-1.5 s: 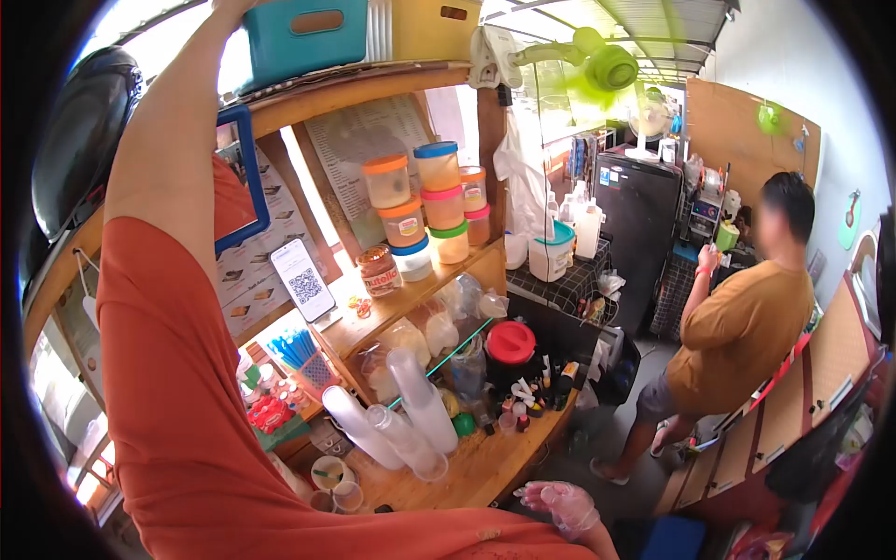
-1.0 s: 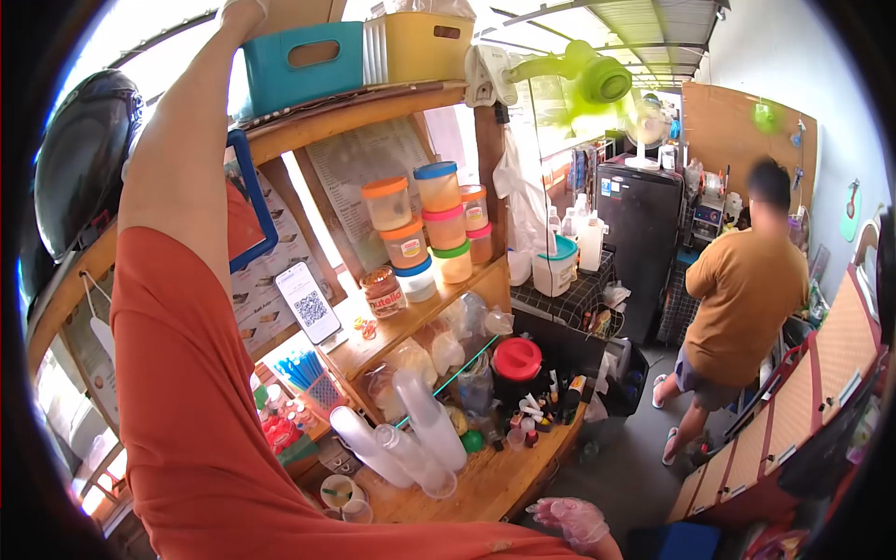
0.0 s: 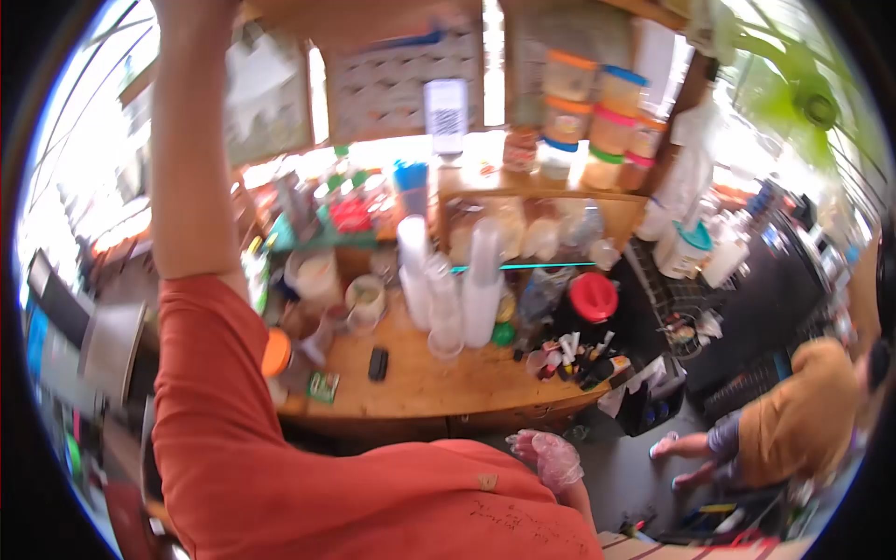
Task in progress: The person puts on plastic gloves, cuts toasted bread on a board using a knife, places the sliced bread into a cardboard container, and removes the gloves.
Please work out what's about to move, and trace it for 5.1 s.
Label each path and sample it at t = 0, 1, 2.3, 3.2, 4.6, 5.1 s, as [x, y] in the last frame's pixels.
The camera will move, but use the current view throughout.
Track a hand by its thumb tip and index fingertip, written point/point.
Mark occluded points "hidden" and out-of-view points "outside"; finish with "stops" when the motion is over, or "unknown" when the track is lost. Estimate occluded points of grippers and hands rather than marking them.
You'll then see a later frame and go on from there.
brown cardboard takeaway box: [343, 17] [285, 240] [249, 220] [387, 502] [346, 530] [434, 503]
right hand: [534, 441]/[522, 439] [465, 449]/[460, 448] [411, 426]/[412, 423] [423, 514]/[427, 509] [368, 504]/[365, 500] [462, 532]/[471, 521]

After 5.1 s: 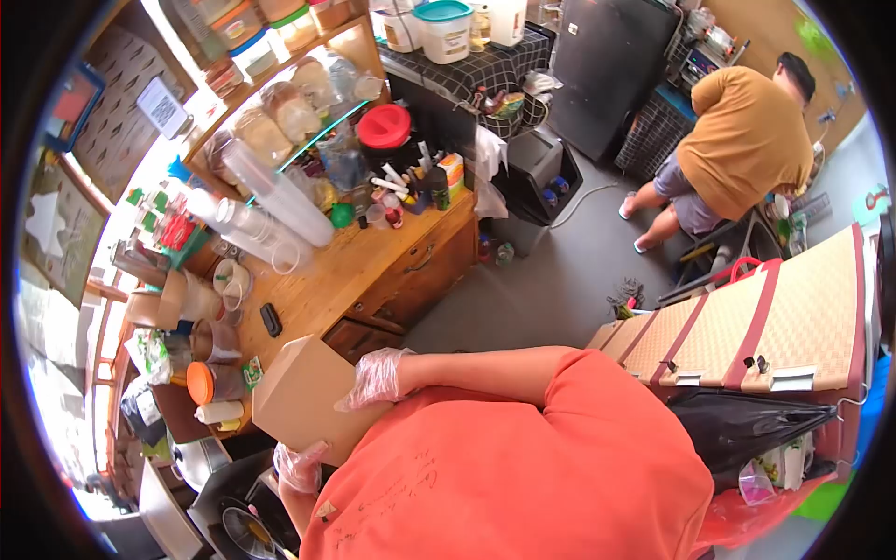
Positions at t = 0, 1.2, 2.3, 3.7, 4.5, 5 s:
brown cardboard takeaway box: [311, 399] [321, 325] [357, 381] [319, 539] outside outside
left hand: [320, 446]/[317, 427] [331, 372]/[325, 363] [306, 406]/[313, 394] [325, 557]/[322, 557] outside outside
right hand: [341, 412]/[367, 397] [350, 343]/[356, 334] [360, 342]/[337, 339] [325, 538]/[329, 523] [317, 543]/[320, 536] outside

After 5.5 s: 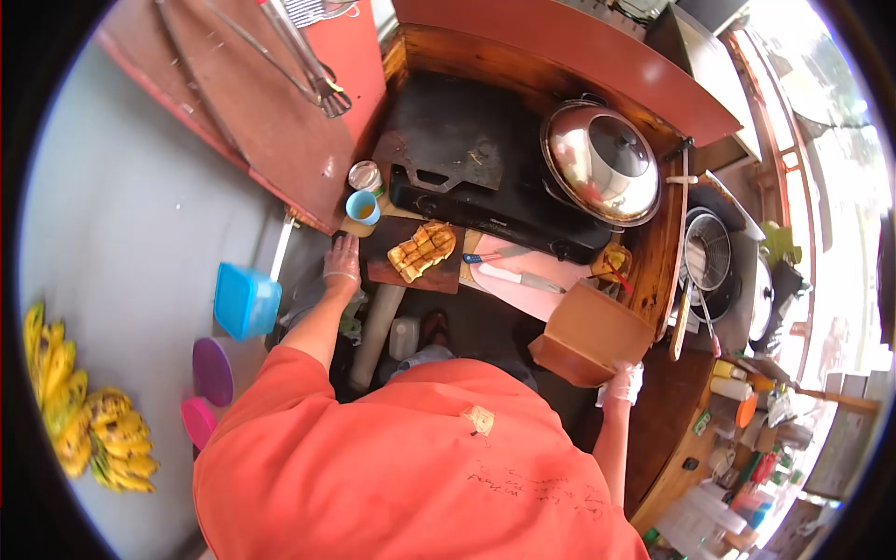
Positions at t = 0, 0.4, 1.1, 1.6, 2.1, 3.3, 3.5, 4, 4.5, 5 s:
brown cardboard takeaway box: [591, 336] [616, 342] [628, 374] [547, 364] [521, 320] [565, 291] stops
dark wooden cutting board: [414, 256] [414, 256] [416, 267] [417, 282] [419, 288] [465, 287] stops
sliced toasted bread: [421, 251] [421, 251] [425, 262] [421, 272] [427, 283] [483, 295] [497, 290] [494, 283] [508, 283] [507, 284]
left hand: [352, 261]/[355, 239] [358, 245]/[363, 235] [358, 281]/[360, 268] [355, 295]/[352, 287] [355, 300]/[355, 290] [426, 284]/[429, 271] stops
right hand: [616, 360]/[621, 351] [632, 373]/[633, 371] [640, 395]/[643, 392] [576, 359]/[575, 363] [547, 327]/[544, 325] [505, 313]/[504, 265] [501, 323]/[473, 281] [485, 316]/[470, 273] [474, 312]/[466, 276] [478, 315]/[470, 273]

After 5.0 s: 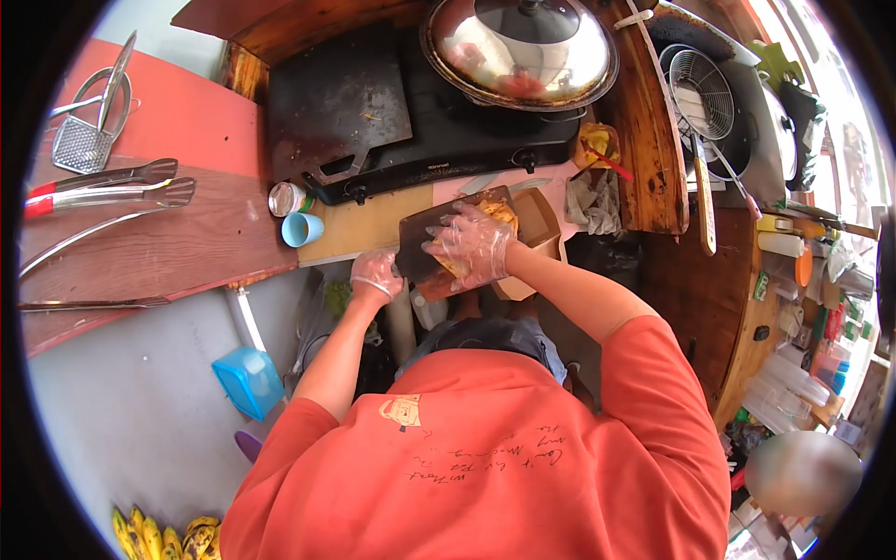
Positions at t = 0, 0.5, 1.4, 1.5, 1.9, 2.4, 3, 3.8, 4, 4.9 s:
brown cardboard takeaway box: [535, 235] [535, 235] [535, 235] [535, 235] [510, 244] [538, 259] [623, 337] [732, 370] [740, 363] [749, 371]
dark wooden cutting board: [445, 246] [445, 246] [370, 273] [374, 265] [389, 241] [386, 237] stops
sliced toasted bread: [476, 235] [476, 237] [498, 233] [495, 230] [505, 227] [525, 233] [610, 294] [733, 378] [736, 376] [805, 426]
left hand: [396, 272]/[393, 255] [393, 271]/[392, 253] [321, 322]/[314, 311] [324, 313]/[317, 299] [329, 268]/[329, 255] [334, 270]/[329, 248] [572, 297]/[582, 270] [638, 305]/[639, 293] [646, 310]/[647, 293] [680, 319]/[672, 312]
right hand: [459, 285]/[429, 245] [466, 285]/[441, 256] [503, 256]/[486, 233] [516, 237]/[509, 209] [553, 222]/[553, 225] [573, 228]/[579, 235] [652, 319]/[650, 315] [706, 383]/[705, 391] [717, 376]/[716, 377] [750, 339]/[712, 317]

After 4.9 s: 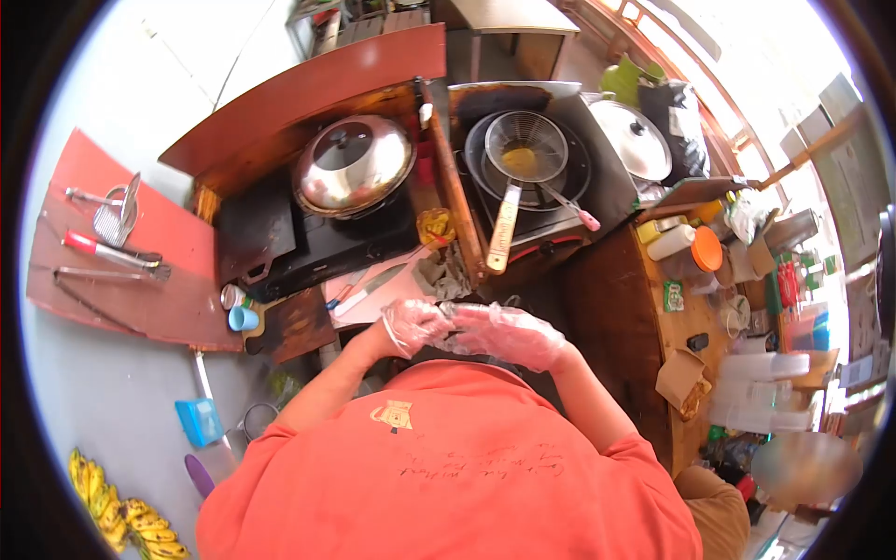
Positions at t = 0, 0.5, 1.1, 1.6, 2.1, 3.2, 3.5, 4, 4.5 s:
left hand: [444, 326]/[446, 325] [381, 344]/[372, 292] [339, 315]/[336, 282] [324, 299]/[324, 286] [251, 347]/[247, 345] [289, 420]/[296, 426] [293, 435]/[300, 439] [307, 418]/[309, 422] [226, 303]/[214, 296]
right hand: [502, 318]/[462, 313] [382, 294]/[372, 297] [365, 289]/[357, 286] [421, 221]/[427, 221] [419, 206]/[431, 177] [347, 352]/[355, 351] [346, 360]/[352, 356] [343, 374]/[356, 369] [374, 373]/[390, 371]

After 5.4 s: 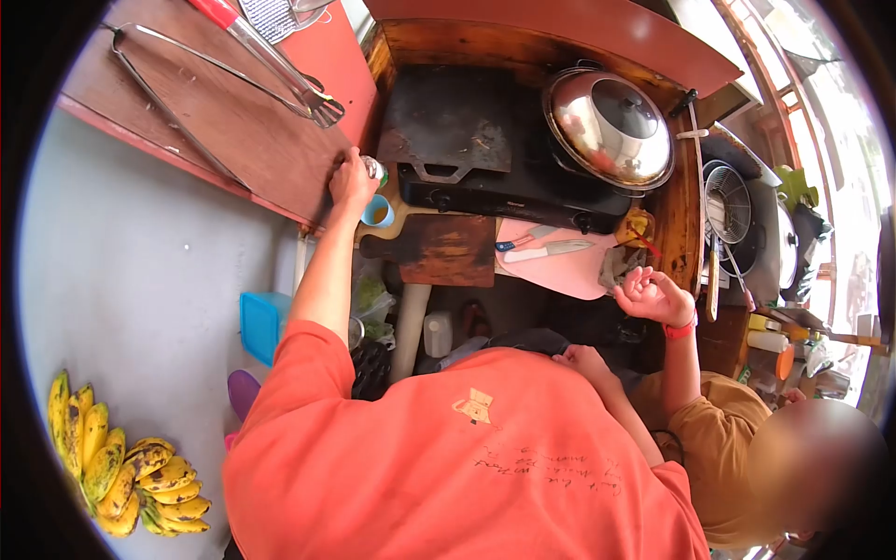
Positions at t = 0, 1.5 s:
left hand: [375, 181]/[356, 154] [715, 307]/[714, 288]
right hand: [555, 359]/[567, 364] [631, 309]/[637, 295]

